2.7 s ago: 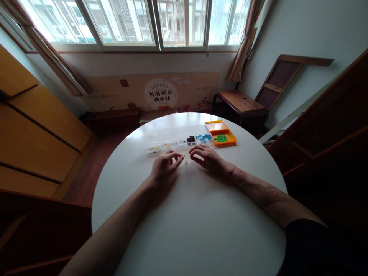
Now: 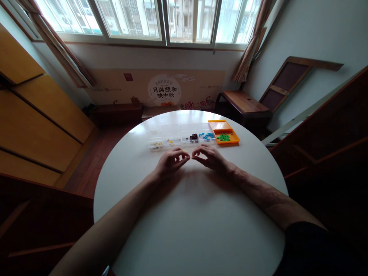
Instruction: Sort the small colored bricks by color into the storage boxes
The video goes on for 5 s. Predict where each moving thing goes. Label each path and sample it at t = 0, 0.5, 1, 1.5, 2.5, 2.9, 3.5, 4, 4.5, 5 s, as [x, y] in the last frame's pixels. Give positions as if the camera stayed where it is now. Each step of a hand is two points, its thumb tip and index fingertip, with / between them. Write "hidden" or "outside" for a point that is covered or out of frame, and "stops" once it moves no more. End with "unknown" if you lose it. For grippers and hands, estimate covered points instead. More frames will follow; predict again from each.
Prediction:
tiny pale yellow brick: [191, 157] [191, 158] [159, 142] hidden hidden hidden hidden hidden hidden hidden
tiny pale yellow brick: [189, 159] [189, 159] [189, 159] [190, 160] [191, 161] [190, 160] [191, 160] [190, 160] [166, 140] hidden
left hand: [190, 159]/[189, 159] [191, 160]/[190, 159] [158, 142]/[157, 143] [160, 142]/[159, 144] [190, 162]/[190, 163] [189, 162]/[189, 162] [189, 161]/[189, 161] [188, 160]/[187, 160] [165, 140]/[164, 140] [154, 141]/[153, 142]
right hand: [193, 159]/[194, 157] [193, 159]/[193, 159] [193, 160]/[188, 159] [192, 163]/[189, 163] [193, 163]/[192, 163] [193, 162]/[192, 162] [193, 161]/[193, 160] [193, 161]/[192, 159] [193, 161]/[188, 158] [193, 159]/[191, 159]

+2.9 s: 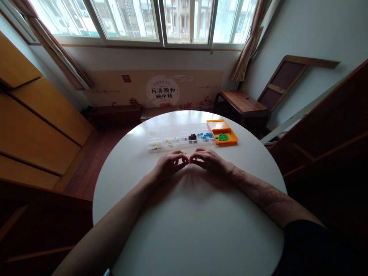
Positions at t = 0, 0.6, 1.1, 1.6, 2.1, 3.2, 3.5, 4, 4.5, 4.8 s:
tiny pale yellow brick: [189, 161] [189, 160] [188, 160] [164, 141] hidden hidden hidden hidden hidden hidden
left hand: [188, 163]/[188, 163] [188, 162]/[187, 162] [186, 160]/[186, 161] [163, 141]/[162, 141] [152, 142]/[152, 143] [153, 143]/[153, 143] [158, 143]/[158, 143] [189, 161]/[188, 160] [190, 158]/[190, 159] [188, 156]/[187, 157]
right hand: [191, 163]/[190, 162] [191, 162]/[191, 161] [191, 162]/[190, 159] [191, 161]/[186, 158] [192, 159]/[189, 160] [192, 158]/[192, 160] [194, 154]/[193, 157] [191, 159]/[192, 158] [192, 159]/[190, 158] [195, 155]/[191, 152]

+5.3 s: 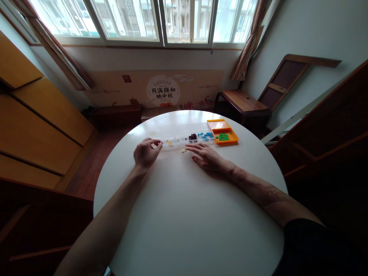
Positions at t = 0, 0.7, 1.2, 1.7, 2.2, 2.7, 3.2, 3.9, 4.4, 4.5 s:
tiny pale yellow brick: [183, 152] [183, 152] [182, 151] [185, 154] [176, 149] [167, 144] [159, 140] hidden hidden hidden
left hand: [161, 143]/[161, 143] [155, 143]/[155, 144] [167, 145]/[166, 146] [183, 156]/[184, 154] [181, 153]/[182, 153] [180, 154]/[180, 155] [157, 140]/[157, 141] [176, 147]/[176, 149] [189, 159]/[190, 157] [190, 158]/[191, 158]
right hand: [193, 158]/[184, 149] [192, 157]/[183, 153] [192, 159]/[181, 154] [192, 157]/[187, 156] [193, 157]/[189, 157] [194, 154]/[194, 153] [195, 151]/[195, 152] [195, 153]/[192, 154] [193, 157]/[191, 157] [193, 159]/[192, 158]

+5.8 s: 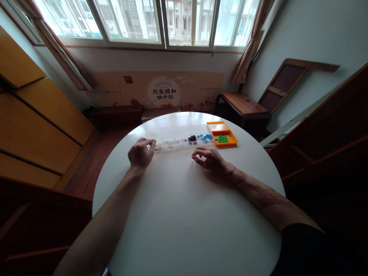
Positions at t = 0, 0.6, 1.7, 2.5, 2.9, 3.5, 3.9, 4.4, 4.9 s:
orange box of green bricks: [222, 135] [219, 133] [226, 136] [218, 153] [194, 160] [191, 160] [192, 163] [192, 164] [223, 148]
left hand: [154, 141]/[154, 142] [177, 159]/[179, 160] [177, 159]/[179, 160] [180, 158]/[181, 159] [179, 155]/[180, 153] [179, 155]/[177, 152] [177, 158]/[179, 158] [183, 177]/[185, 160] [184, 173]/[185, 159]
right hand: [193, 158]/[194, 160] [214, 135]/[213, 138] [234, 135]/[235, 129] [227, 148]/[227, 144] [204, 153]/[205, 143] [206, 148]/[200, 146] [211, 156]/[201, 154] [199, 178]/[192, 154] [228, 161]/[223, 138]

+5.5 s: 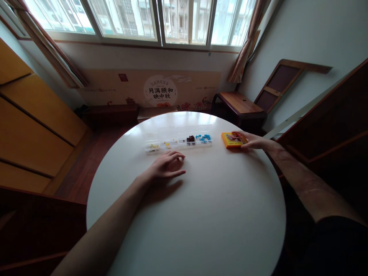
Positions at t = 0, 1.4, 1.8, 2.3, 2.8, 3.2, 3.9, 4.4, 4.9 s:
clear box of blue bricks: [203, 138] [205, 151] [189, 159] [187, 159] [190, 158] [218, 137] [234, 136] stops
left hand: [184, 172]/[185, 161] [185, 169]/[185, 158] [187, 169]/[185, 154] [186, 166]/[185, 155] [187, 166]/[185, 154] [186, 166]/[185, 156] [185, 165]/[185, 156] [185, 165]/[186, 156] [181, 159]/[181, 149]
right hand: [240, 148]/[232, 133] [213, 141]/[211, 142] [196, 155]/[190, 151] [192, 162]/[189, 157] [192, 167]/[189, 156] [220, 145]/[218, 131] [238, 141]/[234, 131] [226, 134]/[222, 124] [191, 131]/[187, 130]

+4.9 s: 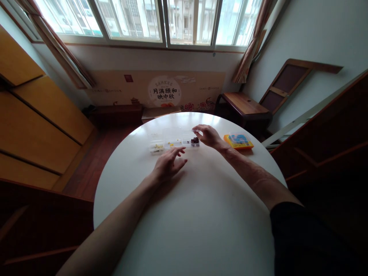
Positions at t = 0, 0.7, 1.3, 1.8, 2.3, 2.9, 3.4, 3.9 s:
clear box of dark brown bricks: [191, 140] [193, 159] [196, 159] [202, 154] [220, 144] stops
clear box of yellow bricks: [174, 143] [174, 143] [174, 143] [174, 143] [174, 143] [174, 143] [174, 140] [187, 155]
left hand: [185, 160]/[186, 150] [190, 167]/[187, 154] [191, 167]/[187, 155] [189, 165]/[187, 153] [187, 164]/[187, 155] [187, 164]/[188, 155] [179, 153]/[179, 150] [188, 163]/[184, 146]
right hand: [195, 132]/[191, 131] [198, 162]/[194, 158] [197, 165]/[197, 162] [202, 159]/[198, 146] [215, 149]/[213, 136] [216, 149]/[209, 136] [180, 134]/[177, 129] [198, 150]/[190, 147]

